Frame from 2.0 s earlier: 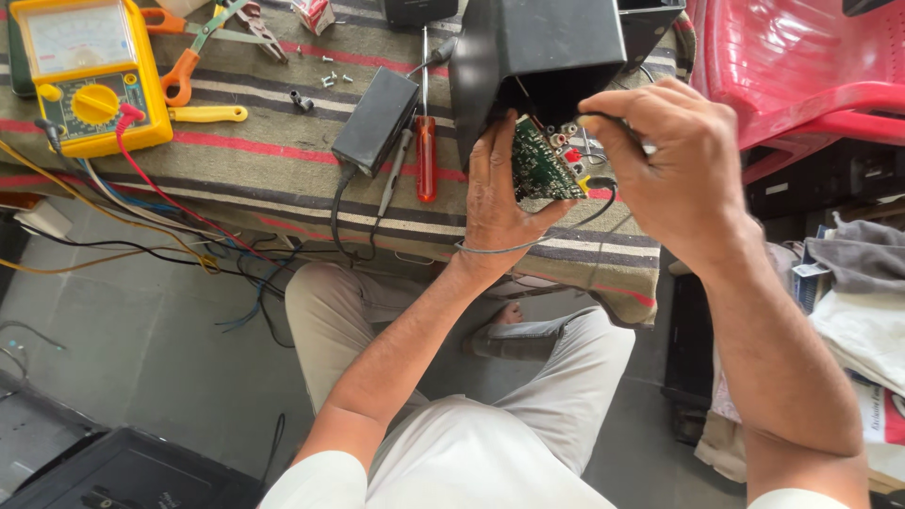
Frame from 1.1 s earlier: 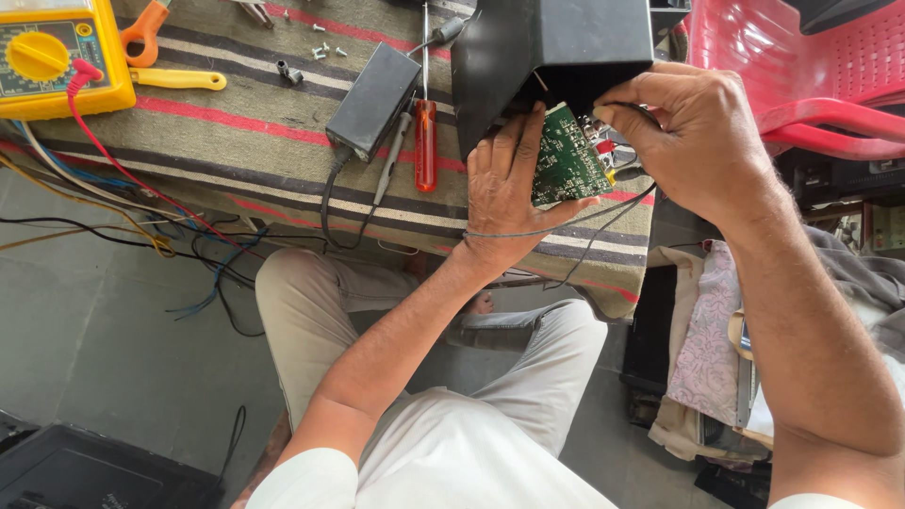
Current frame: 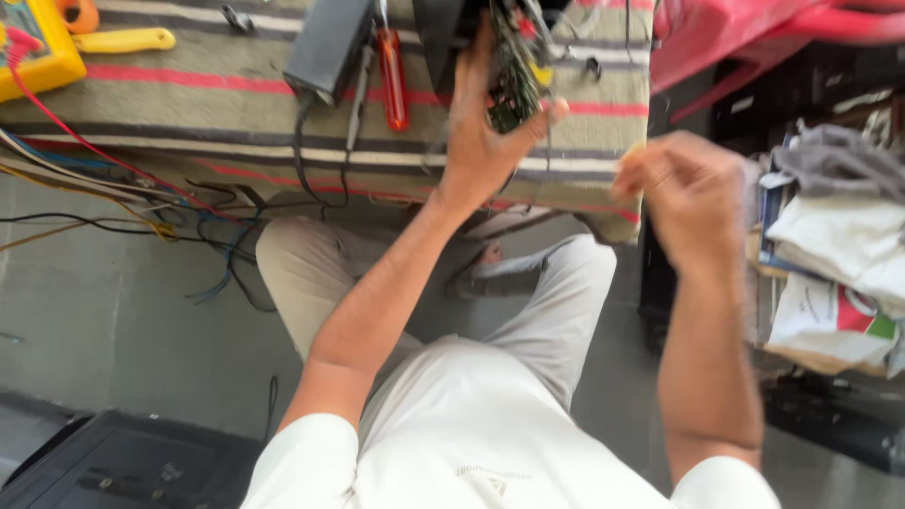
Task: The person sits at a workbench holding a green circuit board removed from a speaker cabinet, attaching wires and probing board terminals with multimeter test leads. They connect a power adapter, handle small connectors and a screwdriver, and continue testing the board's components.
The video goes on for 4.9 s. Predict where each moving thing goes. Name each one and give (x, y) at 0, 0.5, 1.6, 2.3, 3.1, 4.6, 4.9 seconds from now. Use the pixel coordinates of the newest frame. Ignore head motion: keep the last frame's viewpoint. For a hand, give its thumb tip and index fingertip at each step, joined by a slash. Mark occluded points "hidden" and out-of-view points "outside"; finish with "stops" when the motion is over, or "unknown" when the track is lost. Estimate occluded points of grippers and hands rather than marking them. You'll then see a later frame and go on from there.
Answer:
green circuit board: (518, 73) (507, 115) (503, 98) (509, 95) (516, 93) (534, 96) (534, 96)
black cable with metal plug: (643, 170) (530, 255) (617, 183) (629, 160) (629, 141) (568, 172) (568, 166)
left hand: (561, 109)/(490, 18) (463, 70)/(498, 70) (436, 76)/(501, 37) (445, 71)/(502, 37) (440, 69)/(504, 40) (437, 64)/(526, 41) (437, 63)/(527, 40)
right hand: (638, 148)/(624, 166) (523, 253)/(531, 230) (654, 150)/(637, 128) (668, 128)/(623, 141) (662, 109)/(632, 116) (538, 158)/(550, 155) (546, 145)/(555, 153)

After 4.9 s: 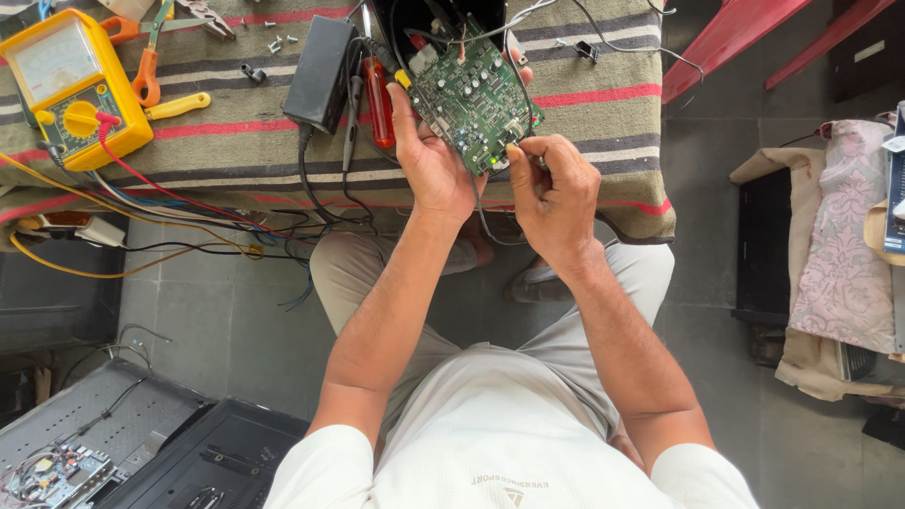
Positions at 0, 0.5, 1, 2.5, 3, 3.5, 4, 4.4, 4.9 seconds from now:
green circuit board: (474, 103) (472, 99) (474, 102) (474, 123) (474, 119) (460, 105) stops
black cable with metal plug: (540, 167) (543, 158) (556, 184) (636, 141) (650, 114) (646, 120) (658, 104) (662, 116) (669, 117)
left hand: (387, 86)/(477, 46) (383, 82)/(472, 40) (385, 84)/(465, 41) (404, 100)/(469, 75) (413, 143)/(438, 112) (320, 148)/(285, 116) (334, 111)/(287, 70) (330, 111)/(294, 82) (326, 110)/(294, 83)
right hand: (513, 148)/(525, 155) (515, 134)/(519, 151) (523, 165)/(529, 172) (675, 99)/(652, 94) (687, 78)/(655, 85) (686, 74)/(654, 88) (698, 86)/(669, 71) (687, 96)/(716, 62) (698, 100)/(726, 70)

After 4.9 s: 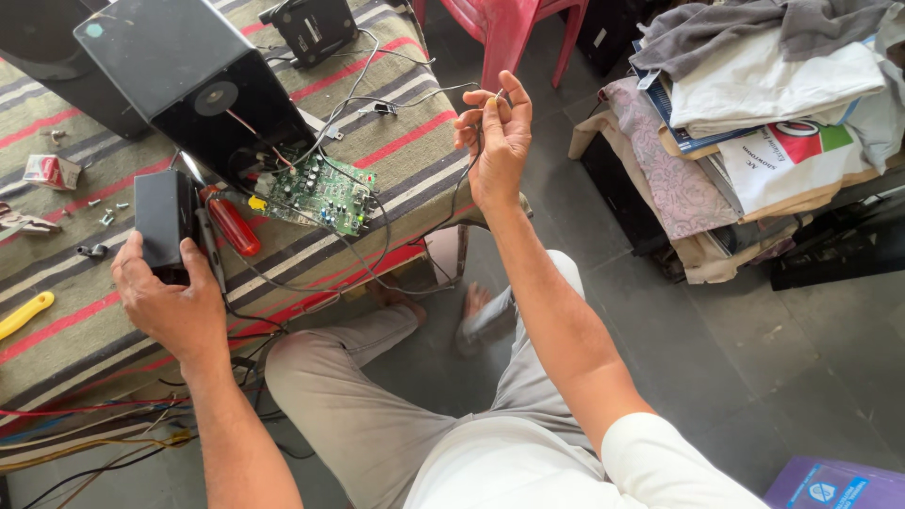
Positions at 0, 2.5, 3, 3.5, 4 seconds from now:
black cable with metal plug: (481, 124) (478, 102) (482, 81) (485, 86) (478, 90)
black power adapter: (164, 222) (145, 207) stops
left hand: (186, 249)/(142, 239) outside outside outside outside
right hand: (492, 103)/(498, 76) (484, 68)/(469, 73) (483, 67)/(470, 77) (487, 73)/(489, 42) (479, 70)/(475, 60)

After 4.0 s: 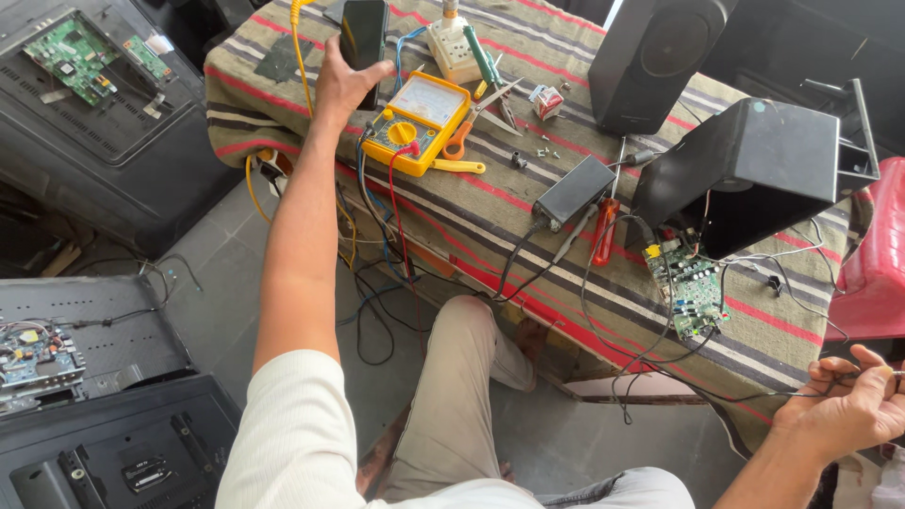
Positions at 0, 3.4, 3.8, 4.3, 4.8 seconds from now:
black cable with metal plug: (857, 378) hidden (862, 405) (870, 406) (857, 405)
black smartphone: (363, 42) hidden (378, 110) stops
left hand: (408, 50)/(346, 3) (513, 189)/(515, 178) (529, 185)/(537, 180) stops
right hand: (881, 370)/(887, 361) outside/(873, 390) outside/(877, 398) outside/(874, 388) outside/(864, 396)

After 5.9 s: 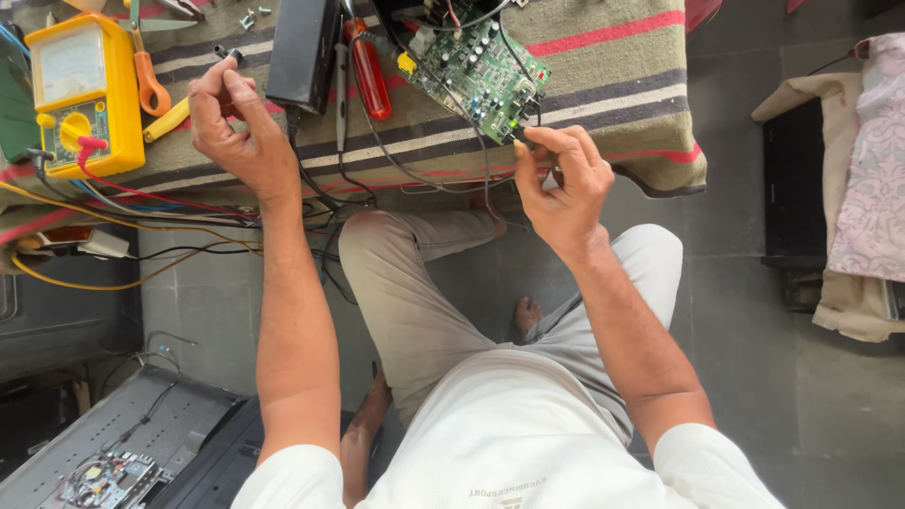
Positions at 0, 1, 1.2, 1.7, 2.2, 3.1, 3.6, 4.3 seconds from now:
black cable with metal plug: (557, 173) (657, 80) (670, 18) (600, 102) (573, 112) (564, 111) stops
right hand: (520, 143)/(531, 128) (648, 80)/(688, 41) (657, 10)/(675, 4) (586, 88)/(573, 83) (533, 110)/(544, 90) (532, 104)/(540, 93) (533, 102)/(540, 92) (532, 102)/(542, 100)

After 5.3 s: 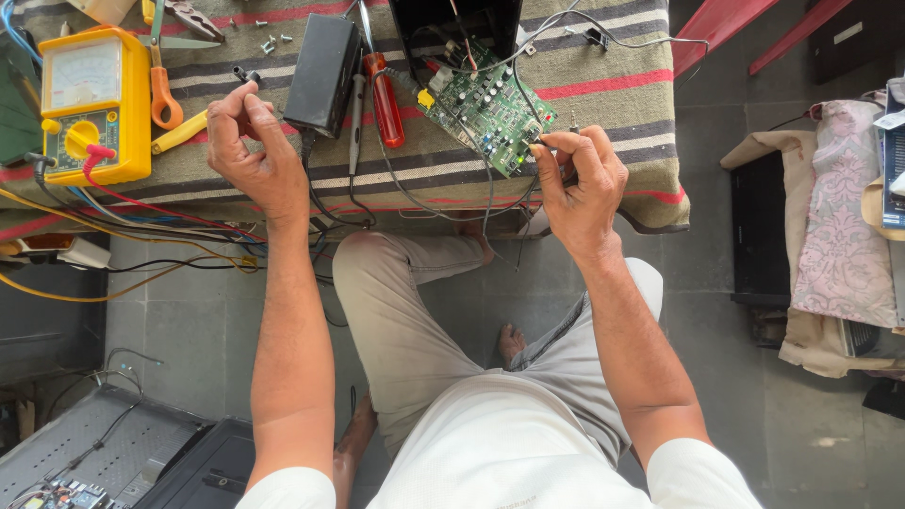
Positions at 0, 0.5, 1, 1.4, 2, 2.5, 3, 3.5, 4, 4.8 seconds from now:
black cable with metal plug: (571, 153) (570, 153) (613, 152) (707, 55) (715, 55) (724, 52) (732, 59) (727, 62) (719, 70) (722, 85)
left hand: (251, 99)/(255, 89) (251, 97)/(255, 87) (255, 94)/(260, 84) (256, 91)/(262, 79) (264, 80)/(269, 73) (261, 83)/(268, 81) (258, 87)/(263, 82) stops
right hand: (534, 145)/(549, 139) (536, 143)/(546, 140) (608, 128)/(604, 112) (692, 62)/(708, 67) (701, 61)/(733, 32) (713, 56)/(752, 30) (718, 62)/(807, 43) (711, 69)/(791, 38) (710, 74)/(767, 37) (740, 76)/(724, 59)

